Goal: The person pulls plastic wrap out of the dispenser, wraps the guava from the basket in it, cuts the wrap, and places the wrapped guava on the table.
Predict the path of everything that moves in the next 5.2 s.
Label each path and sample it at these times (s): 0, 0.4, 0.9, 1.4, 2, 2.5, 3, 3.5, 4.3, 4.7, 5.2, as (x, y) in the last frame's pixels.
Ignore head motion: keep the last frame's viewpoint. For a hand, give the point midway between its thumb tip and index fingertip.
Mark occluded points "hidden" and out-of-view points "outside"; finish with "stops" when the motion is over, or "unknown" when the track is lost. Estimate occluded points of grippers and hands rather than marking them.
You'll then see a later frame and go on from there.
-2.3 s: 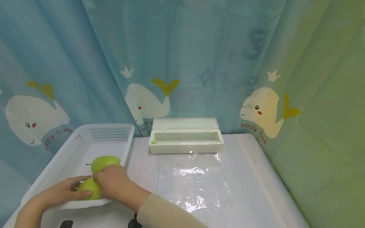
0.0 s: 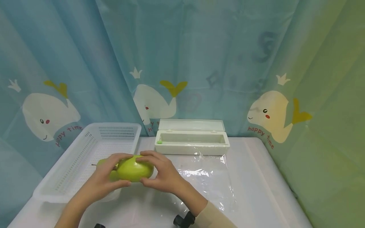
green guava: (135, 169) (148, 172) (165, 171) (181, 173) (193, 179) (197, 183) (195, 179) stops
clear plastic wrap sheet: (202, 181) (202, 181) (202, 181) (202, 181) (202, 181) (202, 181) (202, 181) (202, 181) (195, 189) (197, 177) (197, 174)
left hand: (132, 170) (144, 173) (162, 172) (177, 173) (190, 178) (194, 182) (188, 184) (174, 212) (173, 218) (199, 190) (205, 183)
right hand: (138, 170) (152, 174) (169, 173) (185, 176) (197, 182) (200, 186) (206, 184) (221, 207) (225, 200) (215, 183) (211, 172)

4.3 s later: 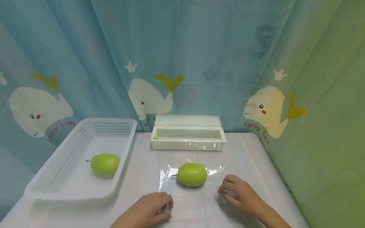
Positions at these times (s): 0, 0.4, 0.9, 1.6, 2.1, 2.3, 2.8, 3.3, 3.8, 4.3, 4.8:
green guava: (192, 174) (192, 174) (194, 173) (193, 172) (193, 171) (192, 171) (190, 170) (189, 168) (190, 168) (191, 166) (191, 165)
clear plastic wrap sheet: (192, 185) (194, 173) (194, 170) (196, 170) (195, 168) (194, 168) (191, 168) (186, 168) (190, 166) (191, 164) (191, 162)
left hand: (170, 214) (196, 186) (202, 179) (197, 171) (196, 167) (195, 166) (192, 158) unknown
right hand: (221, 195) (212, 179) (207, 167) (219, 164) (199, 176) (197, 173) (194, 172) (194, 170) unknown

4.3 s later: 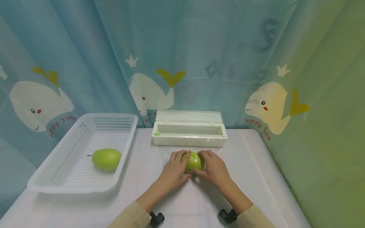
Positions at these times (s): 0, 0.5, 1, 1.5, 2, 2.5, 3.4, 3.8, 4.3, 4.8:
green guava: (192, 162) (192, 161) (192, 159) (192, 158) (193, 156) (193, 153) (193, 149) stops
clear plastic wrap sheet: (192, 160) (192, 159) (192, 157) (192, 156) (193, 154) (193, 152) (193, 148) stops
left hand: (191, 164) (191, 164) (188, 160) (191, 160) (190, 158) (189, 154) (188, 149) stops
right hand: (195, 164) (193, 163) (195, 160) (195, 159) (195, 156) (196, 153) (195, 148) (195, 147) (197, 146) (199, 145)

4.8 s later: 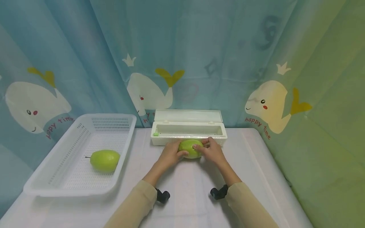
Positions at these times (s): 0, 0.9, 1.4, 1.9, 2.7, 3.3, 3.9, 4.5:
right hand: (198, 145) (198, 144) (197, 144) (206, 154) (198, 145) (197, 144) (200, 142) (162, 132)

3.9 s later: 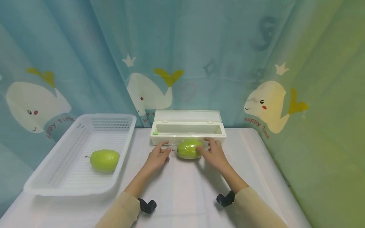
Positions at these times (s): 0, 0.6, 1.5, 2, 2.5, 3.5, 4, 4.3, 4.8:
green guava: (190, 149) (188, 152) (188, 152) (188, 152) (188, 152) (193, 158) stops
clear plastic wrap sheet: (189, 148) (186, 151) (186, 151) (186, 151) (186, 151) (194, 157) stops
small green slide cutter: (156, 133) (156, 133) hidden hidden (223, 134) stops
left hand: (168, 144) (158, 134) (156, 134) (156, 134) (154, 134) (194, 157) (191, 159) (190, 162) (190, 155)
right hand: (199, 142) (162, 132) (171, 133) (212, 134) (222, 134) (202, 149) (205, 158) (204, 161) (202, 160)

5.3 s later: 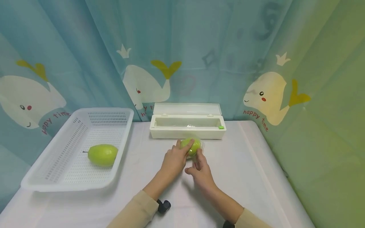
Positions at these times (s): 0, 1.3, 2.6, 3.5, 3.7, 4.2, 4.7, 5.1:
left hand: (192, 147) (193, 145) (193, 149) (189, 147) (188, 147) (191, 148) (194, 150) (187, 136)
right hand: (193, 159) (192, 161) (195, 156) (194, 162) (192, 167) (197, 150) (195, 151) (195, 154)

